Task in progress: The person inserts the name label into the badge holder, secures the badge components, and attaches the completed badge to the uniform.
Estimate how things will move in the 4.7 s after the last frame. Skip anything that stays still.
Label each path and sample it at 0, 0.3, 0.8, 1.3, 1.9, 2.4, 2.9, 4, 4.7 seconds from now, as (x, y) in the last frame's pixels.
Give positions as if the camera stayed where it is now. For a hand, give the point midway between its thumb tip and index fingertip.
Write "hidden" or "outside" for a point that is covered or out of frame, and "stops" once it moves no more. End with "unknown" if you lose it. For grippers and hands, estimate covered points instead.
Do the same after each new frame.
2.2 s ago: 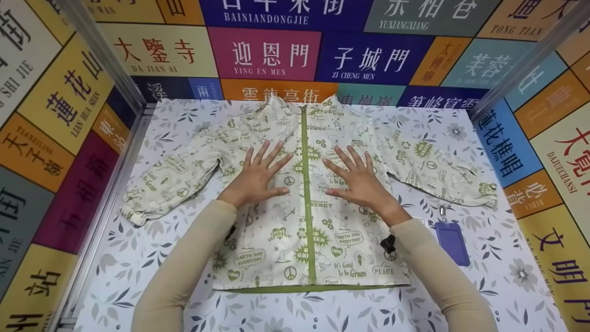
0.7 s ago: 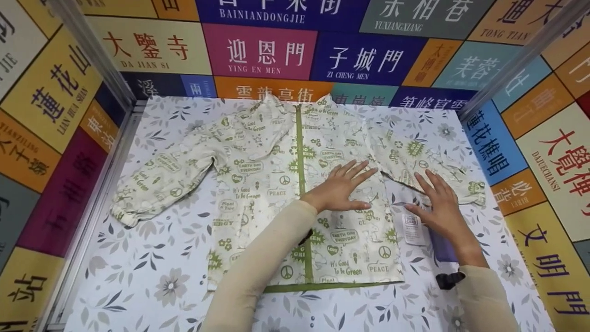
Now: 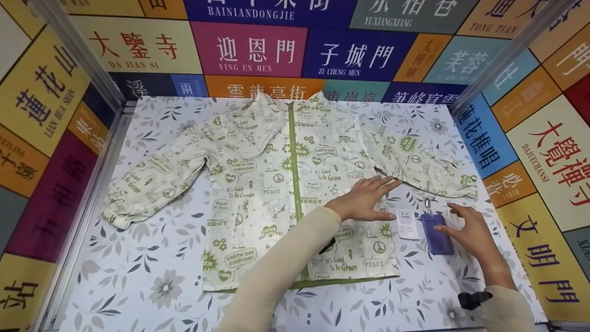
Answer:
blue badge holder: (436, 234) (436, 234) (437, 234) (436, 234) (433, 227) (434, 228) (436, 230) (424, 212) (368, 199)
metal badge clip with clear strap: (427, 204) (427, 204) (428, 204) (428, 204) (428, 198) (429, 199) (428, 202) (417, 179) (366, 166)
left hand: (405, 195) (410, 203) (420, 217) stops
right hand: (447, 211) (450, 225) (450, 241) (451, 245) (448, 239) (447, 239) (454, 239) (443, 223) (384, 210)

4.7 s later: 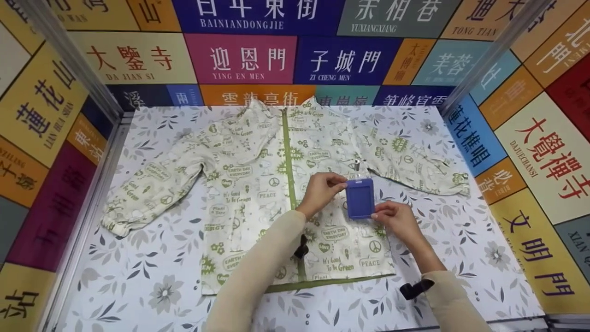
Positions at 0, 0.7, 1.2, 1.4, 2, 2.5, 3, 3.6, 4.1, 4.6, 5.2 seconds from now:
blue badge holder: (360, 198) (326, 193) (304, 190) (297, 192) (299, 190) (297, 185) (298, 183) stops
metal badge clip with clear strap: (357, 166) (329, 161) (304, 158) (296, 159) (297, 157) (298, 157) (304, 159) stops
left hand: (353, 179) (325, 172) (302, 170) (296, 171) (296, 172) (297, 170) (301, 170) (301, 171) (300, 171) (300, 170) (302, 162)
right hand: (378, 209) (342, 205) (320, 202) (314, 202) (315, 198) (320, 172) (309, 159) stops

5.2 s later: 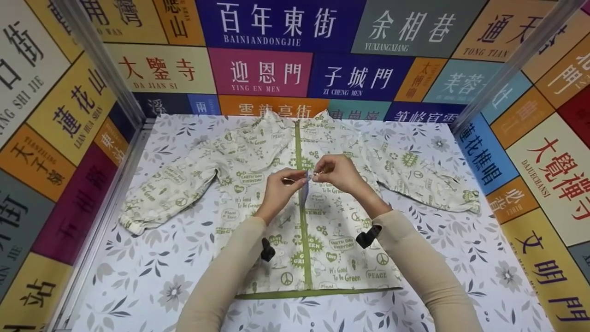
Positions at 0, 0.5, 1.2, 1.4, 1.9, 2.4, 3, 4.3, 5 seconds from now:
left hand: (313, 171) (315, 171) (316, 169) (315, 167) (312, 166) (312, 166) (312, 165) (308, 169) (300, 176)

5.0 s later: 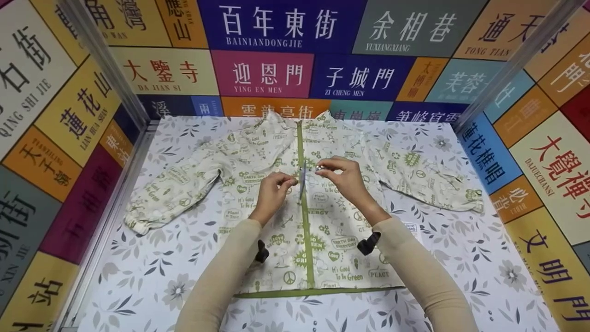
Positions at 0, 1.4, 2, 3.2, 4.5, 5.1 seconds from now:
metal badge clip with clear strap: (320, 168) (322, 170) (330, 174) (332, 185) (336, 191) (338, 193)
left hand: (302, 176) (302, 186) (297, 186) (294, 185) (295, 187) (297, 190)
right hand: (322, 165) (324, 166) (332, 171) (335, 183) (339, 187) (340, 189)

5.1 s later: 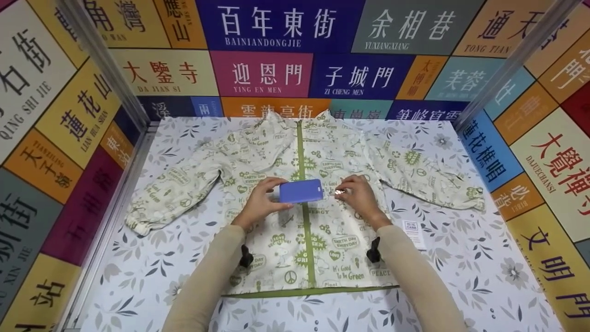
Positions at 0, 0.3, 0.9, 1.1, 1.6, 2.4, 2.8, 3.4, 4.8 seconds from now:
right hand: (341, 188) (341, 189) (342, 183) (340, 174) (322, 179) (324, 192) (324, 193) stops

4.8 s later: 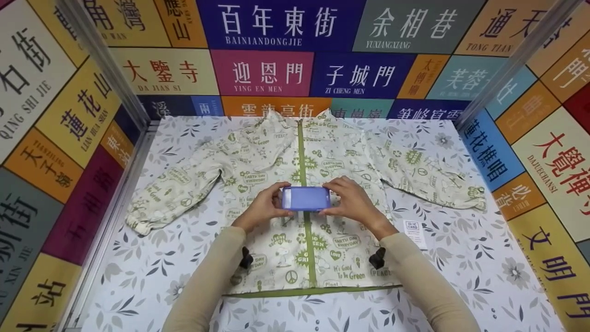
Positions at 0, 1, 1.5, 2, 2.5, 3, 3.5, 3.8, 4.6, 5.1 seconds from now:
right hand: (327, 196) (329, 197) (329, 197) (331, 198) (332, 197) (335, 197) (337, 196) (337, 195) (341, 195) (343, 195)

